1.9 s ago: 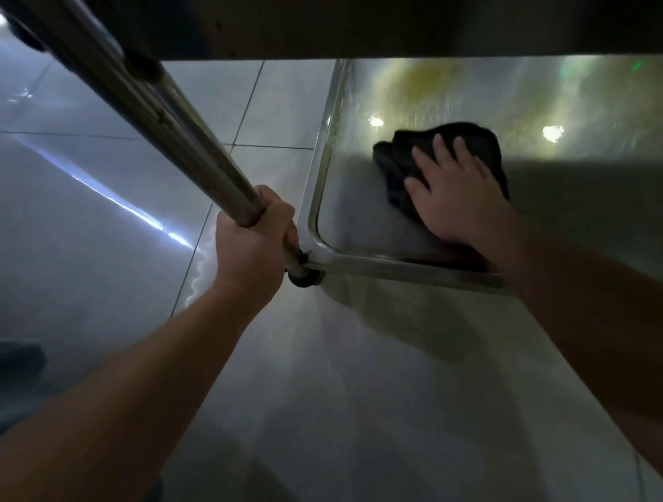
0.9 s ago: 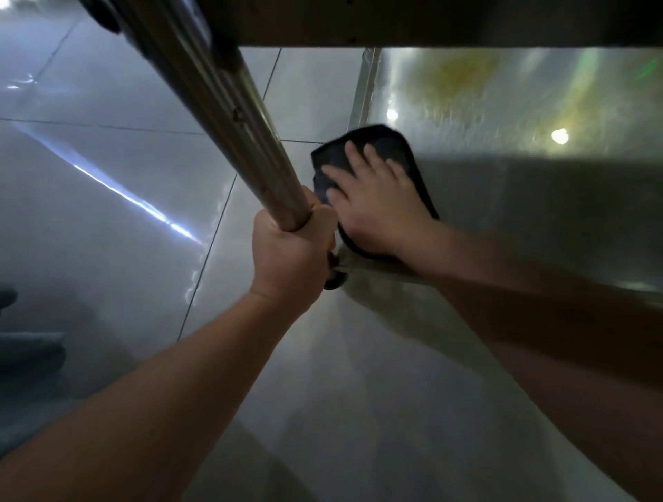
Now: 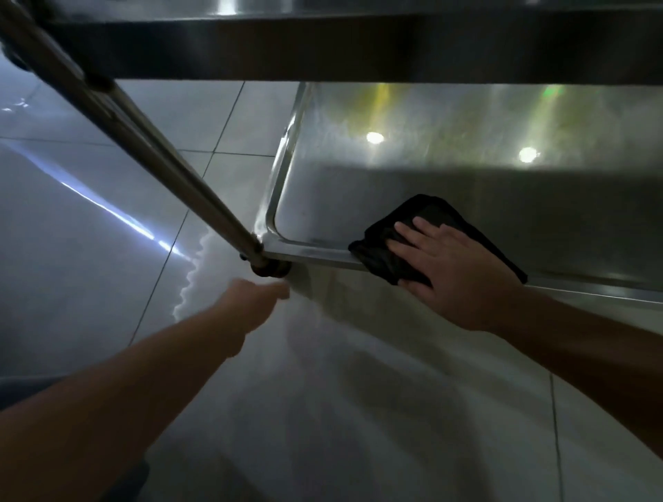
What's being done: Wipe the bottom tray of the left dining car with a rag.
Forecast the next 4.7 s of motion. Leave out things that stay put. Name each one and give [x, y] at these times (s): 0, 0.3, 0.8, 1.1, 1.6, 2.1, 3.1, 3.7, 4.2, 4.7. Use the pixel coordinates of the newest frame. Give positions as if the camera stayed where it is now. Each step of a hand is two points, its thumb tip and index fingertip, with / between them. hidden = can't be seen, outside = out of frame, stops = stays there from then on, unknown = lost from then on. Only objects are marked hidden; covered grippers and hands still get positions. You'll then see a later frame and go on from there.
black rag: [420, 236] [475, 242] [607, 258] outside outside outside [624, 173] [613, 165] outside [465, 175]
left hand: [286, 288]/[265, 291] [380, 298]/[387, 261] [449, 318]/[479, 247] [502, 326]/[539, 253] [640, 348]/outside [653, 364]/outside [655, 365]/outside [650, 362]/[652, 298] [508, 308]/[521, 246] [389, 269]/[369, 222]
right hand: [404, 277]/[392, 240] [457, 284]/[442, 242] [582, 299]/[562, 253] [658, 310]/[633, 262] outside outside [599, 188]/[588, 156] [575, 177]/[590, 148] outside [436, 190]/[442, 160]

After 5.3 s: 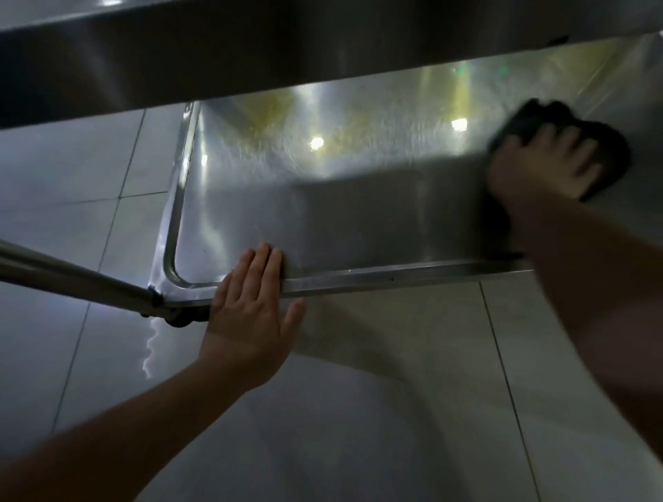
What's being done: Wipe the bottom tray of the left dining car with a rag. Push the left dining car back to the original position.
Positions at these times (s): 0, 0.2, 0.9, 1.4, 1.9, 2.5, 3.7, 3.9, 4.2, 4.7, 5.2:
black rag: [559, 145] [330, 159] [329, 156] [257, 176] [351, 241] [415, 302] hidden hidden hidden hidden hidden
left hand: [298, 296]/[274, 250] [303, 298]/[275, 249] [300, 323]/[271, 249] [291, 323]/[270, 248] [294, 324]/[272, 248] [306, 350]/[293, 260] unknown
right hand: [513, 143]/[545, 137] [297, 173]/[317, 143] [291, 169]/[318, 144] [240, 199]/[236, 168] [359, 309]/[331, 238] [438, 329]/[387, 295] unknown

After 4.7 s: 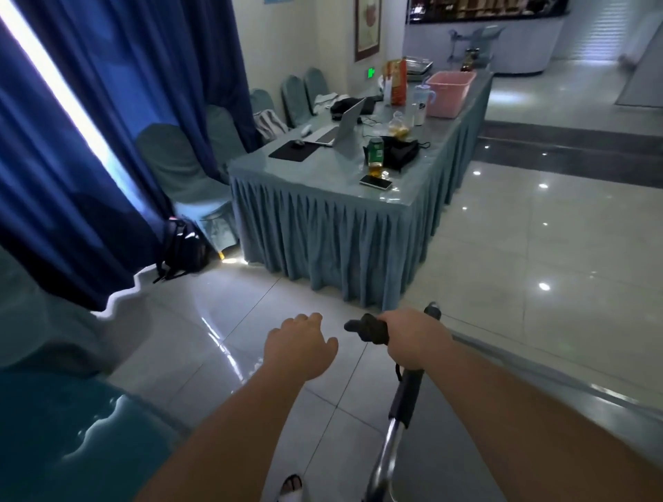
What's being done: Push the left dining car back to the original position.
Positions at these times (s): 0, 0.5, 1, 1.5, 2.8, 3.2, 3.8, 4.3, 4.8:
black rag: [371, 329] [345, 275] [349, 261] [369, 228] [577, 247] outside outside outside [651, 385]
left hand: [333, 335]/[317, 317] [319, 278]/[316, 271] [317, 253]/[316, 245] [339, 225]/[335, 222] [551, 215]/[557, 218] [634, 237]/[640, 243] outside outside outside
right hand: [396, 342]/[381, 335] [359, 286]/[352, 283] [360, 270]/[356, 269] [380, 235]/[376, 234] [574, 254]/[573, 252] [661, 284]/outside [658, 308]/outside [644, 331]/[652, 338] [634, 368]/[639, 375]

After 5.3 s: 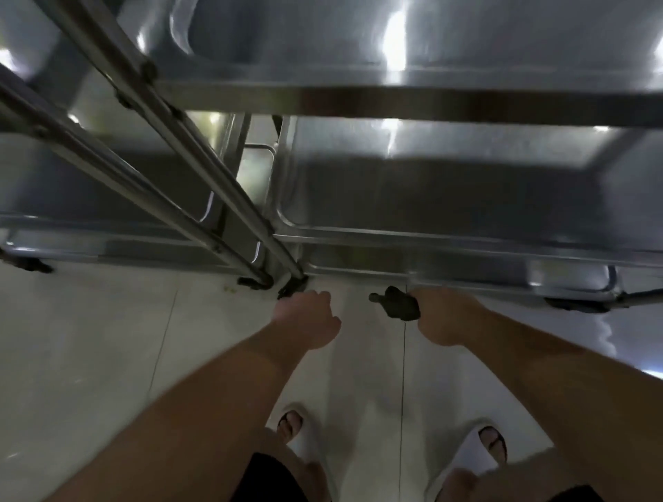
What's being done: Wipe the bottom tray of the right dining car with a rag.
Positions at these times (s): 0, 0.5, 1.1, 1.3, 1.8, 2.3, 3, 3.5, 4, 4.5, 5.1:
black rag: [399, 304] [378, 268] [342, 229] [315, 247] [371, 216] [319, 246] [320, 241] [365, 259] [425, 265] [485, 271] [570, 281]
left hand: [333, 315]/[324, 300] [349, 286]/[341, 273] [308, 300]/[296, 299] [306, 283]/[296, 273] [300, 257]/[298, 260] [296, 255]/[295, 259] [297, 256]/[297, 262] [303, 273]/[294, 272] [384, 297]/[390, 266] [414, 304]/[424, 274] [486, 302]/[487, 274]
right hand: [427, 318]/[417, 317] [388, 273]/[388, 277] [344, 236]/[342, 223] [320, 261]/[314, 242] [351, 224]/[361, 206] [317, 267]/[308, 252] [308, 259]/[306, 238] [360, 282]/[354, 259] [416, 287]/[409, 263] [478, 293]/[470, 270] [561, 296]/[558, 273]

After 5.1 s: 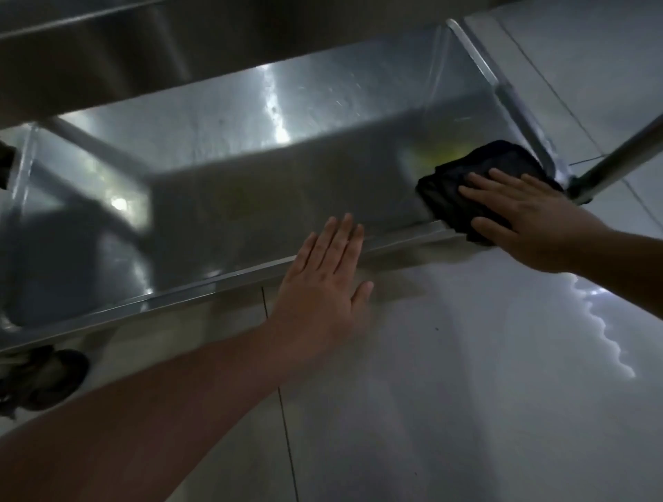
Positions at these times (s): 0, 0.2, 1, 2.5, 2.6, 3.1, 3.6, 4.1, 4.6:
black rag: [482, 186] [515, 175] [466, 120] [380, 146] [401, 146] [88, 207] [207, 178] [191, 226] [346, 186]
left hand: [363, 278]/[350, 227] [367, 283]/[354, 229] [372, 290]/[358, 233] [119, 306]/[109, 256] [85, 294]/[68, 256] [85, 295]/[67, 258] [77, 292]/[71, 261] [88, 282]/[69, 255] [246, 262]/[227, 223]
right hand: [477, 217]/[462, 184] [497, 193]/[498, 165] [436, 138]/[449, 109] [344, 153]/[366, 129] [361, 151]/[392, 131] [69, 240]/[73, 205] [167, 193]/[196, 163] [176, 256]/[178, 217] [330, 208]/[330, 170]

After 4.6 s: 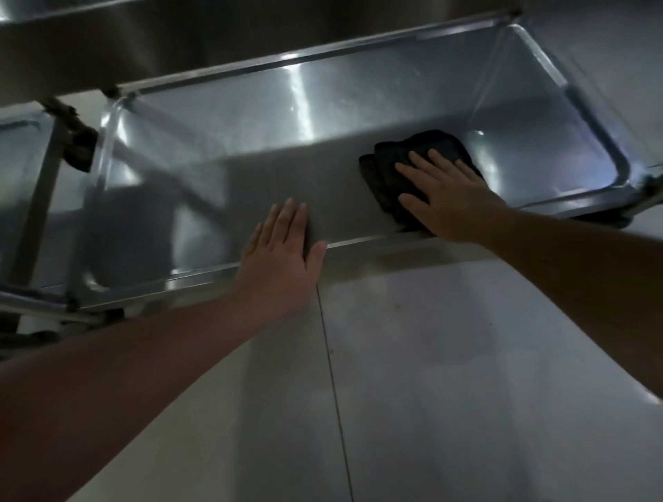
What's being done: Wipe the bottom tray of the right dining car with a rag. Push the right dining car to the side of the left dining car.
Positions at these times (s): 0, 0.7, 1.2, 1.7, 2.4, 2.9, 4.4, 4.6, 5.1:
black rag: [416, 174] [574, 140] [352, 186] [228, 218] [235, 286] outside hidden hidden hidden
left hand: [319, 239]/[299, 203] [370, 223]/[350, 189] [293, 230]/[277, 199] [144, 268]/[127, 243] [172, 324]/[167, 287] unknown
right hand: [402, 193]/[399, 159] [533, 143]/[551, 125] [329, 213]/[328, 176] [201, 273]/[210, 213] [261, 309]/[217, 289] unknown

